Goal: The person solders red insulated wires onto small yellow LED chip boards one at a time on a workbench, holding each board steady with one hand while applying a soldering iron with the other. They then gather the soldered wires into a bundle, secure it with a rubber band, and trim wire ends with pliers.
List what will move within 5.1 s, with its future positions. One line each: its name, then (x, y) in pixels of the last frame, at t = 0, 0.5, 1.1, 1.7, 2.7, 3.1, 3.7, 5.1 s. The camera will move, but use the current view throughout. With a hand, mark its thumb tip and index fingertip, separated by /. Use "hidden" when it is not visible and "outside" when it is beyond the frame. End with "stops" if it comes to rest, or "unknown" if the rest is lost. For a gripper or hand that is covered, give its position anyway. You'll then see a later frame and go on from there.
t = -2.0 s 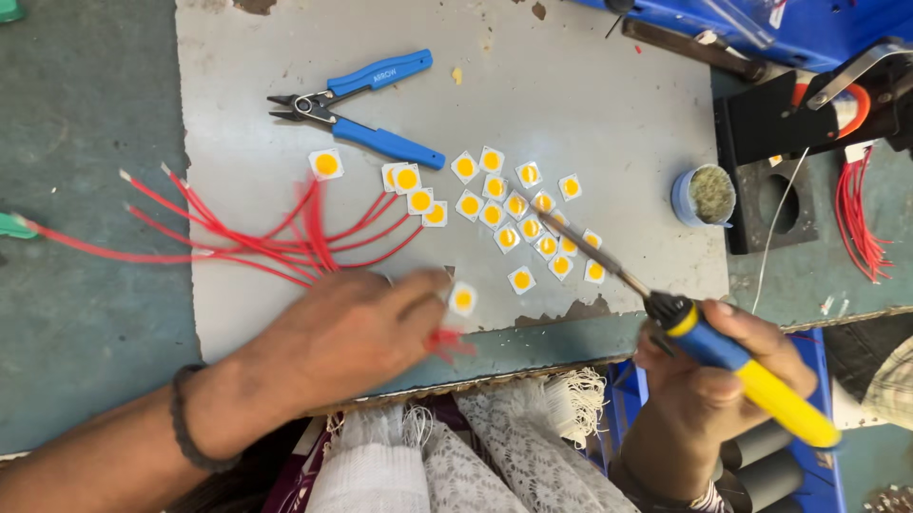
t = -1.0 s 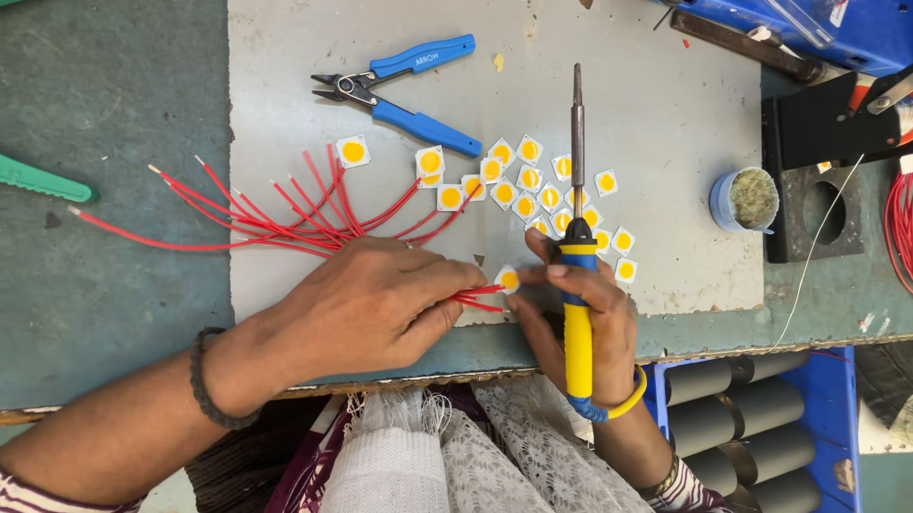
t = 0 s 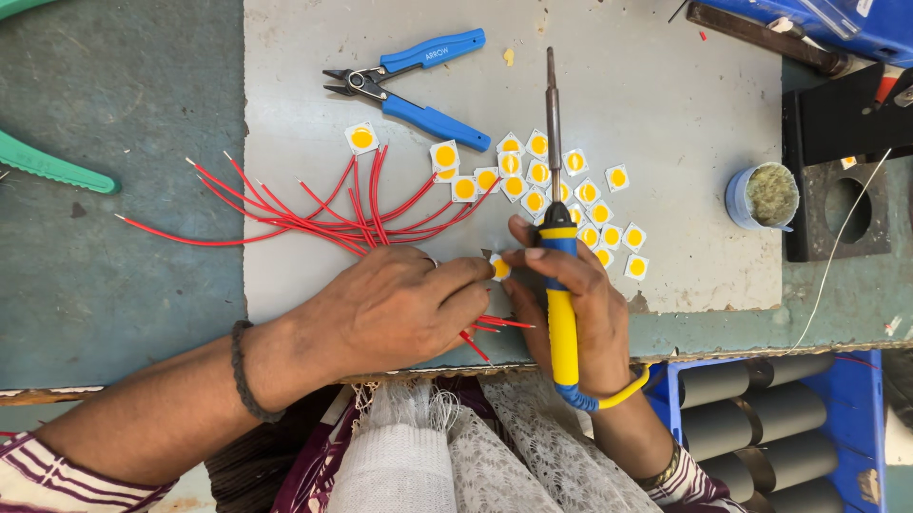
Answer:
yellow and blue soldering iron: (558, 235) (618, 265) (710, 347) (678, 343) (666, 353) (681, 355) (686, 239) (616, 227)
bunch of red wires: (364, 238) (374, 243) (379, 236) (382, 235) (380, 237) (378, 238) (319, 194) (339, 228)
yellow LED chip board: (486, 180) (486, 180) (486, 180) (486, 180) (486, 180) (486, 180) (487, 159) (448, 137)
yellow LED chip board: (499, 266) (509, 285) (516, 277) (519, 273) (519, 278) (517, 279) (470, 215) (467, 152)
left hand: (462, 318)/(466, 298) (467, 315)/(473, 297) (473, 309)/(473, 293) (479, 309)/(479, 293) (476, 310)/(478, 295) (475, 311)/(476, 299) (447, 242)/(437, 220) (473, 308)/(473, 283)
right hand: (509, 280)/(537, 258) (575, 304)/(605, 283) (760, 365)/(749, 340) (714, 357)/(708, 329) (691, 368)/(693, 341) (711, 372)/(712, 342) (704, 308)/(709, 250) (544, 290)/(587, 271)

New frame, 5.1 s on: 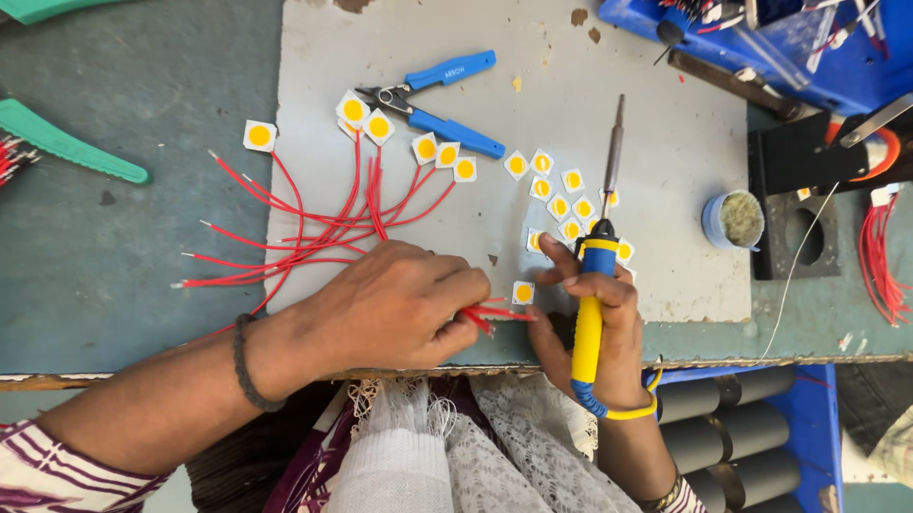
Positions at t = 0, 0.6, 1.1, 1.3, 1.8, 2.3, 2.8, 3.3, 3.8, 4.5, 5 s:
yellow and blue soldering iron: (601, 247) (579, 261) (718, 343) (684, 349) (667, 349) (673, 352) (659, 350) (691, 347) (637, 235) (604, 216) (574, 234)
bunch of red wires: (335, 239) (334, 246) (338, 240) (340, 240) (339, 238) (340, 236) (338, 238) (337, 238) (336, 217) (349, 218) (335, 228)
yellow LED chip board: (524, 294) (499, 297) (508, 291) (507, 288) (507, 287) (506, 285) (505, 286) (502, 287) (500, 206) (494, 161) (492, 165)
yellow LED chip board: hidden (536, 233) (536, 233) (536, 233) (536, 233) (536, 233) (536, 233) (536, 233) (536, 233) (525, 259) (499, 272)
left hand: (464, 321)/(464, 297) (458, 326)/(469, 305) (463, 314)/(476, 290) (467, 313)/(479, 290) (466, 314)/(475, 296) (463, 314)/(469, 301) (462, 313)/(471, 300) (461, 314)/(465, 302) (459, 261)/(467, 238) (478, 280)/(487, 254) (468, 308)/(465, 298)
right hand: (532, 306)/(574, 288) (520, 310)/(554, 299) (786, 351)/(748, 346) (747, 356)/(722, 355) (719, 353)/(702, 346) (724, 355)/(721, 345) (711, 354)/(705, 341) (761, 350)/(744, 351) (620, 300)/(629, 256) (526, 276)/(570, 245) (512, 289)/(547, 262)

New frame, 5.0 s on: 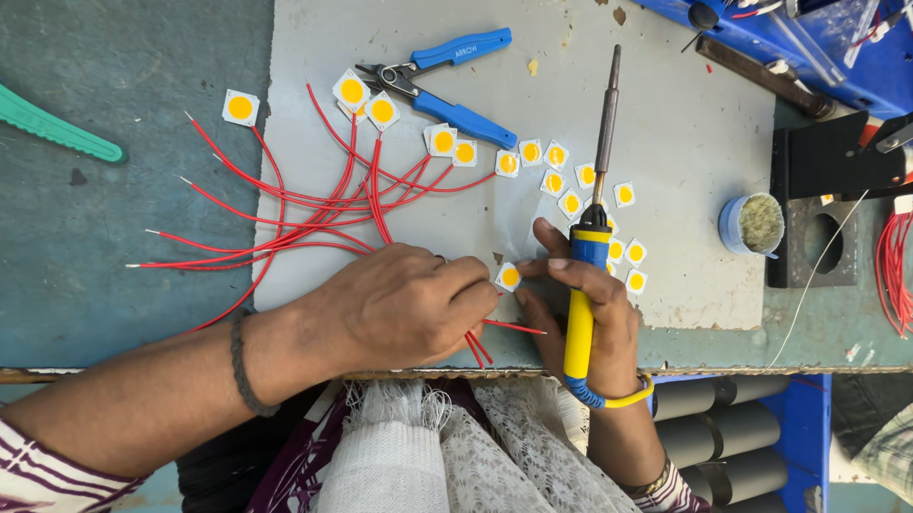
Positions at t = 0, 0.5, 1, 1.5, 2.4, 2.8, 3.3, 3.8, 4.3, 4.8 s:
yellow and blue soldering iron: (591, 238) (587, 248) (730, 354) (667, 345) (662, 359) (681, 281) (627, 232) (581, 239) (581, 242) (580, 251)
yellow LED chip board: (509, 276) (504, 282) (508, 281) (509, 281) (506, 279) (508, 255) (507, 168) stops
yellow LED chip board: hidden hidden (566, 251) (566, 251) (566, 251) (566, 251) (533, 268) (513, 275) (510, 280) (503, 288)
left hand: (475, 311)/(472, 301) (466, 304)/(469, 289) (468, 302)/(464, 298) (470, 303)/(457, 304) (464, 305)/(460, 298) (472, 291)/(468, 270) (480, 272)/(498, 246) (472, 294)/(486, 277) (465, 307)/(463, 283) (460, 318)/(457, 306)
right hand: (522, 290)/(560, 267) (531, 296)/(557, 279) (795, 374)/(757, 353) (717, 358)/(701, 342) (704, 376)/(699, 353) (702, 355)/(702, 300) (538, 285)/(595, 257) (514, 286)/(557, 264) (515, 295)/(556, 269) (505, 304)/(551, 276)

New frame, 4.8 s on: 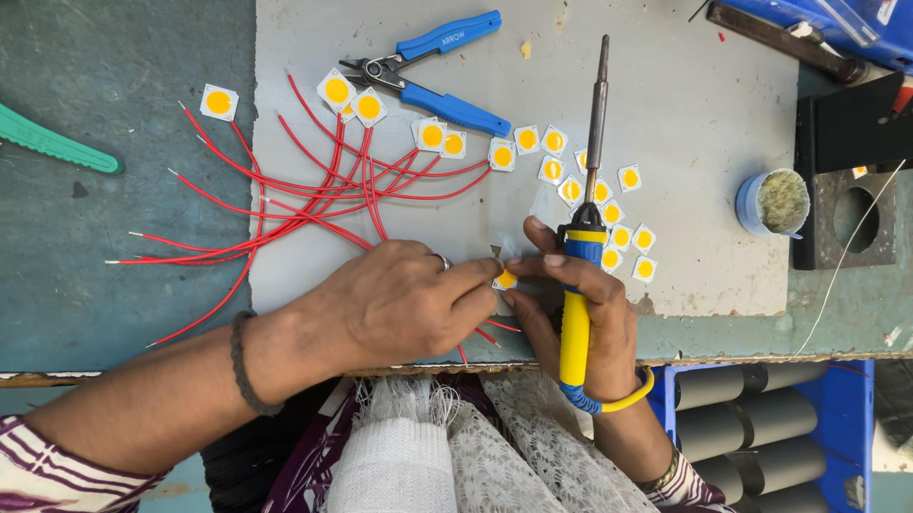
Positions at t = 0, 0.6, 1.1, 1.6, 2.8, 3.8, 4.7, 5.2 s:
yellow and blue soldering iron: (586, 238) (754, 317) (673, 342) (653, 365) (651, 369) (697, 277) (611, 132) (612, 205)
bunch of red wires: (325, 212) (328, 213) (325, 214) (320, 215) (314, 215) (330, 208) (340, 188) (335, 184)
yellow LED chip board: (505, 278) (511, 279) (511, 278) (509, 279) (505, 281) (512, 255) (482, 135) (483, 136)
left hand: (464, 310)/(460, 298) (470, 310)/(457, 307) (476, 315)/(466, 302) (475, 304)/(466, 299) (459, 309)/(454, 302) (471, 281)/(470, 267) (484, 232)/(490, 202) (478, 269)/(474, 254)
right hand: (511, 295)/(556, 265) (816, 360)/(793, 317) (717, 356)/(709, 334) (677, 384)/(683, 359) (671, 390)/(680, 370) (716, 337)/(727, 284) (573, 205)/(584, 160) (560, 249)/(593, 228)

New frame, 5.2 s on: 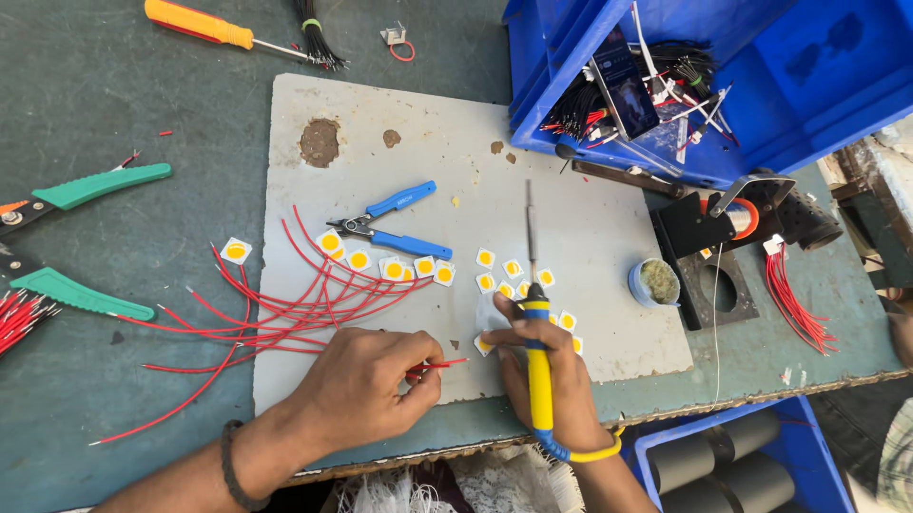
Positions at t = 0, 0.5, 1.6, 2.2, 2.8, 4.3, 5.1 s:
yellow and blue soldering iron: (536, 306) (527, 306) (562, 341) (635, 412) (608, 416) (599, 429) (781, 414)
bunch of red wires: (307, 316) (303, 318) (304, 325) (310, 321) (311, 322) (305, 323) (282, 324)
yellow LED chip board: (485, 343) (476, 343) (470, 362) (474, 359) (476, 359) (472, 359) (461, 369)
left hand: (435, 375)/(431, 362) (442, 366)/(429, 354) (441, 396)/(444, 366) (445, 403)/(448, 371) (451, 402)/(450, 372) (446, 399)/(440, 380) (410, 410)/(419, 382)
right hand: (504, 349)/(524, 326) (486, 351)/(513, 325) (536, 378)/(553, 345) (676, 421)/(665, 407) (632, 423)/(633, 403) (609, 442)/(610, 423) (826, 434)/(798, 417)

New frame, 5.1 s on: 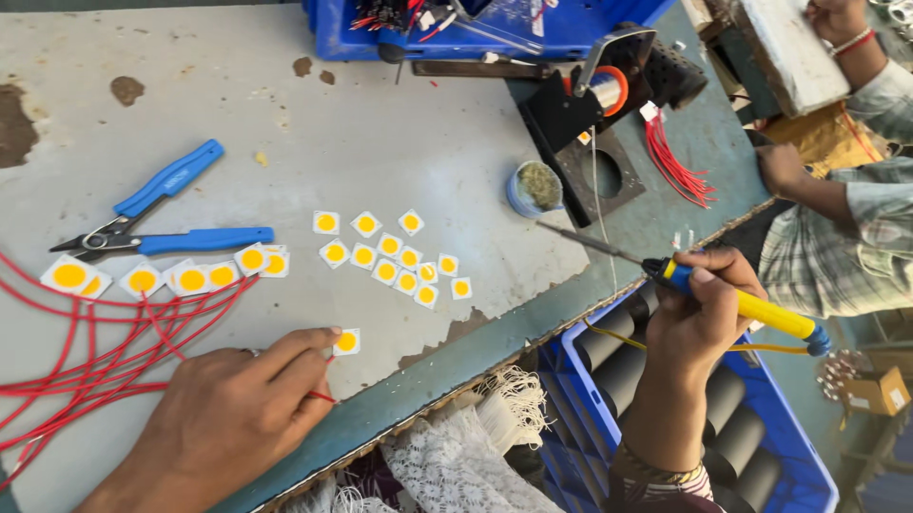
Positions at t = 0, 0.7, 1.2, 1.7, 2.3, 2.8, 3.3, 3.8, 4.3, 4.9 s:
yellow and blue soldering iron: (672, 272) (700, 274) (687, 275) (555, 199) (550, 191) (569, 186) (624, 269) (643, 274) (658, 283) (630, 315)
bunch of red wires: (78, 373) outside outside (69, 313) stops
yellow LED chip board: (253, 259) (253, 259) (172, 253) (184, 256) stops
yellow LED chip board: (345, 341) (204, 198) (180, 214) (193, 219) stops
single red wire: hidden hidden hidden (123, 399) (139, 409) (148, 405) (184, 387) (202, 395) (176, 354) (144, 448)
left hand: (316, 393)/(316, 362) (198, 285)/(194, 262) (126, 263)/(114, 260) (230, 357)/(231, 340) (259, 366)/(256, 352) (270, 362)/(264, 352) (308, 348)/(306, 332) (298, 349)/(290, 333) (287, 326)/(283, 308) (235, 412)/(226, 407)
right hand: (709, 279)/(686, 271) (736, 289)/(720, 278) (718, 286)/(705, 278) (558, 206)/(566, 192) (554, 196)/(561, 182) (578, 196)/(584, 187) (658, 271)/(634, 256) (671, 281)/(657, 270) (686, 282)/(662, 277) (662, 308)/(633, 309)

